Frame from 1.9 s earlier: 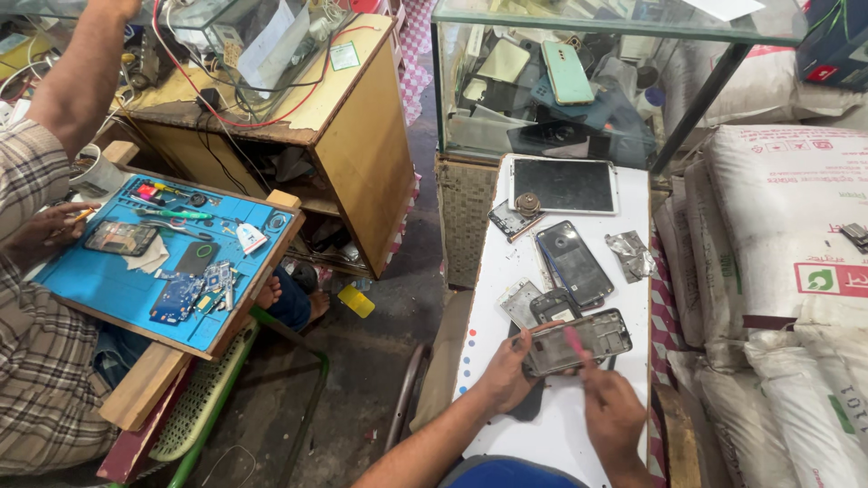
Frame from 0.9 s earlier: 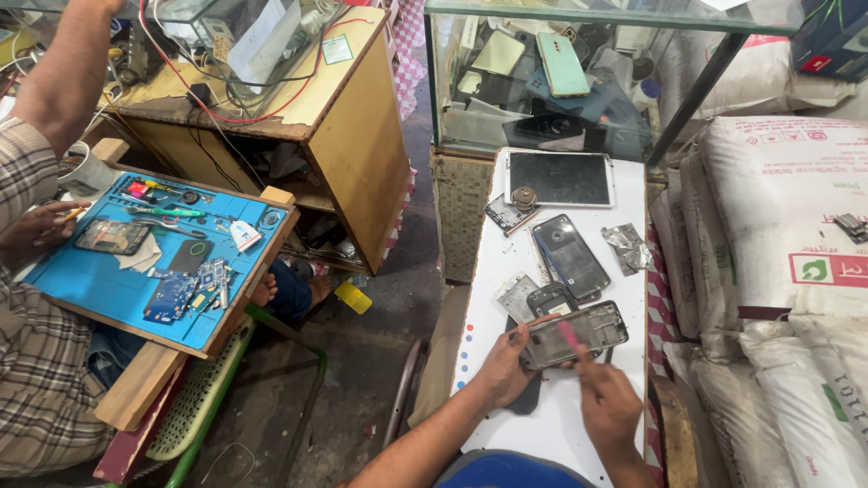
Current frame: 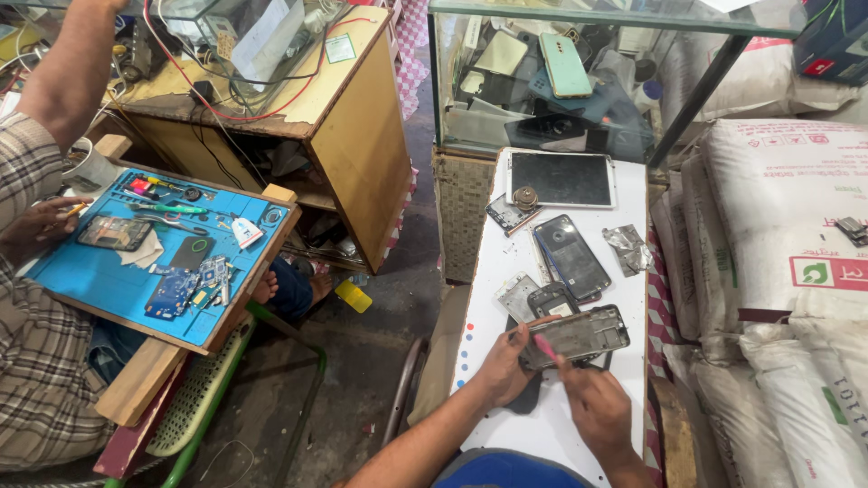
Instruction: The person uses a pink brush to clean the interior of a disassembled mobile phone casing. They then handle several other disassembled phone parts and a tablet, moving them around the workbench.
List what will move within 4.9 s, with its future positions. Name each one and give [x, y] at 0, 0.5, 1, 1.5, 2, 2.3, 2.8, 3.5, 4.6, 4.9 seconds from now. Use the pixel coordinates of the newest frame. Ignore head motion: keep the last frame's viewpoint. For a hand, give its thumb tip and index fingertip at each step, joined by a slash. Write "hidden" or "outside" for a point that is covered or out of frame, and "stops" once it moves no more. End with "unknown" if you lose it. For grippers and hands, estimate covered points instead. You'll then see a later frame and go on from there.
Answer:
pink toothbrush: [559, 359] [569, 355] [571, 353] [574, 353] [573, 352] [565, 354] [569, 353] [584, 346] [583, 348] [578, 350]
right hand: [562, 380]/[558, 363] [569, 374]/[568, 351] [572, 373]/[572, 348] [574, 374]/[574, 349] [572, 370]/[573, 349] [571, 376]/[564, 354] [569, 374]/[569, 347] [583, 363]/[588, 339] [579, 367]/[585, 341] [572, 370]/[578, 343]

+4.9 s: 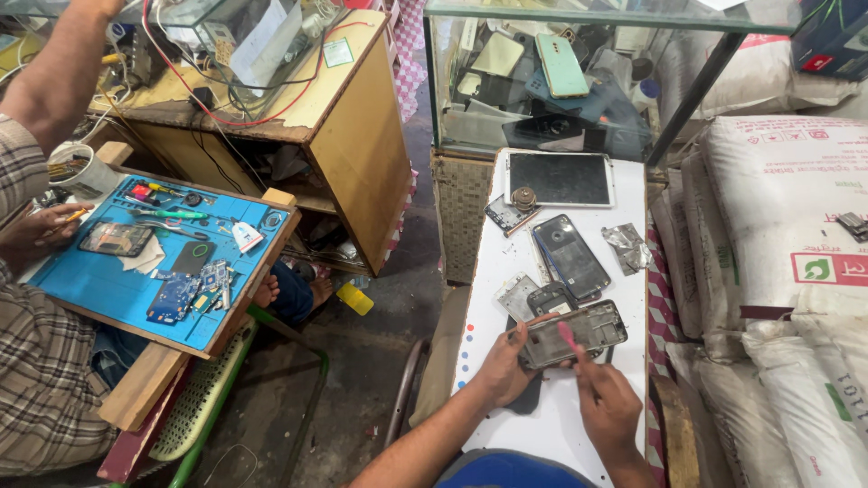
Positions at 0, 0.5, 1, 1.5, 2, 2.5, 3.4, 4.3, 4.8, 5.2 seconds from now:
right hand: [573, 370]/[579, 343] [577, 368]/[582, 343] [579, 367]/[585, 341] [581, 365]/[586, 342] [580, 369]/[584, 345] [575, 370]/[578, 343] [578, 367]/[582, 343] [564, 376]/[564, 353] [565, 376]/[564, 349] [577, 367]/[580, 343]

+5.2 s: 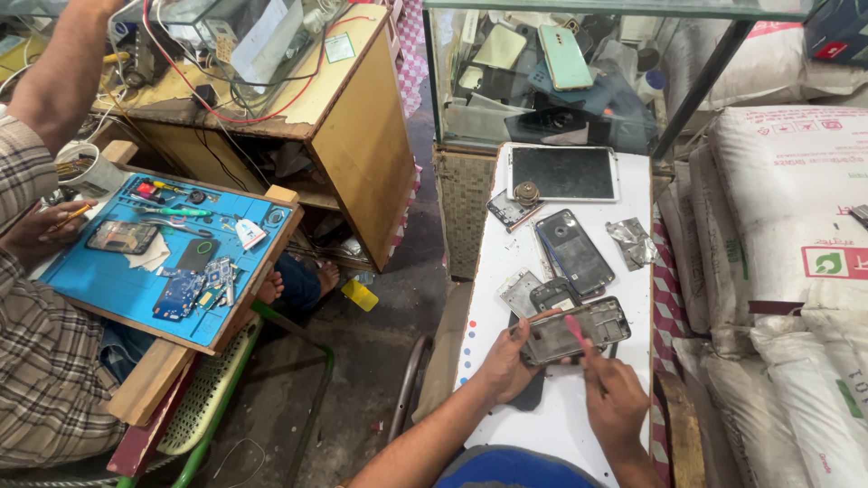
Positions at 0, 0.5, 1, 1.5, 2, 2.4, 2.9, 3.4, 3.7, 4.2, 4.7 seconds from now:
pink toothbrush: [583, 343] [569, 349] [570, 349] [564, 350] [566, 350] [588, 345] [586, 342] [588, 342] [576, 348] [580, 346] [584, 343]
right hand: [583, 363]/[587, 339] [573, 370]/[572, 344] [572, 370]/[574, 345] [568, 373]/[567, 351] [572, 373]/[571, 349] [585, 363]/[590, 340] [586, 363]/[589, 337] [586, 362]/[589, 339] [577, 367]/[576, 343] [579, 365]/[582, 339] [582, 362]/[586, 338]

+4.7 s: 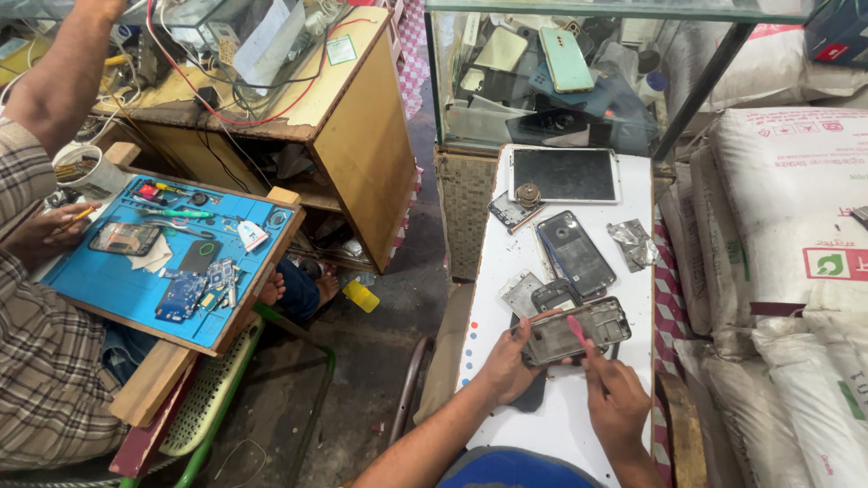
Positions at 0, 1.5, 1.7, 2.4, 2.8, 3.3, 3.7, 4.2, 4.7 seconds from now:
pink toothbrush: [586, 343] [586, 344] [594, 342] [605, 342] [597, 348] [586, 343] [584, 333] [612, 337] [631, 335]
left hand: [520, 318]/[560, 313] [520, 318]/[563, 313] [520, 316]/[561, 310] [540, 330]/[567, 322] [551, 350]/[573, 334] [553, 363]/[557, 336] [552, 362]/[563, 323] [555, 371]/[569, 329] [554, 371]/[570, 330]
right hand: [584, 362]/[589, 338] [586, 366]/[587, 340] [581, 360]/[585, 336] [604, 360]/[616, 341] [594, 362]/[600, 346] [587, 363]/[592, 342] [597, 354]/[597, 338] [609, 355]/[615, 340] [614, 353]/[620, 337]

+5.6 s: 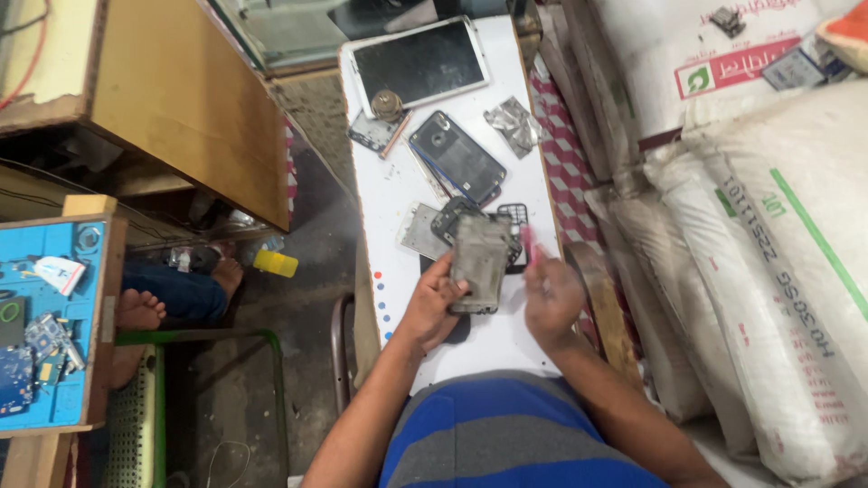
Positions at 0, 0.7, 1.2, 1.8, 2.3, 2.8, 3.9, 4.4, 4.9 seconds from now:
pink toothbrush: [532, 251] [588, 211] [547, 173] [500, 147] [502, 164] stops
gray metal phone casing: [479, 263] [358, 264] [371, 257] [399, 239] [439, 282] [469, 287] [449, 341] [363, 294] [346, 263]
black phone midframe with silver panel: [442, 226] [442, 226] [442, 226] [442, 226] [442, 226] [442, 226] [442, 226] [461, 236] [449, 247]
left hand: [469, 282]/[471, 246] [347, 275]/[347, 256] [358, 265]/[350, 236] [390, 254]/[368, 219] [430, 308]/[402, 261] [465, 323]/[450, 283] [435, 376]/[395, 312] [368, 332]/[306, 296] [357, 297]/[300, 279]
right hand: [525, 266]/[529, 259] [572, 245]/[584, 219] [552, 211]/[553, 178] [511, 173]/[508, 140] [502, 281]/[504, 248] [504, 308]/[495, 280] [500, 313]/[476, 298] [469, 284]/[493, 213] [466, 282]/[477, 209]

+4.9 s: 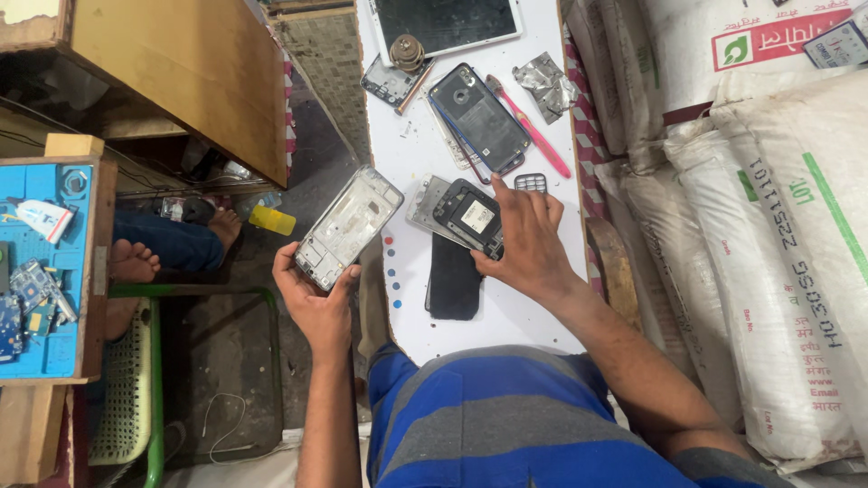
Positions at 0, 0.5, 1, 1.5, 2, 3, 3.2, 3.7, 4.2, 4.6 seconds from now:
gray metal phone casing: [349, 228] [410, 216] [415, 230] [446, 254] [452, 257] [447, 259] [470, 268] [483, 266] [487, 272] [471, 263]
black phone midframe with silver panel: [468, 217] [600, 220] [519, 246] [516, 244] [529, 240] [503, 259] [496, 266] [502, 261] [506, 268] [520, 257]
black phone screen: [454, 277] [454, 277] [454, 277] [454, 277] [454, 277] [437, 248] hidden hidden hidden [431, 325]
left hand: [360, 265]/[298, 243] [412, 254]/[354, 214] [427, 262]/[364, 248] [468, 298]/[397, 249] [460, 299]/[411, 243] [427, 295]/[449, 267] [470, 306]/[464, 266] [489, 323]/[468, 272] [496, 328]/[469, 273] [473, 321]/[449, 269]
right hand: [476, 255]/[497, 176] [596, 261]/[656, 189] [521, 288]/[555, 226] [512, 284]/[547, 231] [526, 279]/[557, 228] [517, 283]/[505, 256] [508, 290]/[498, 256] [502, 288]/[504, 249] [501, 296]/[506, 250] [528, 281]/[540, 234]

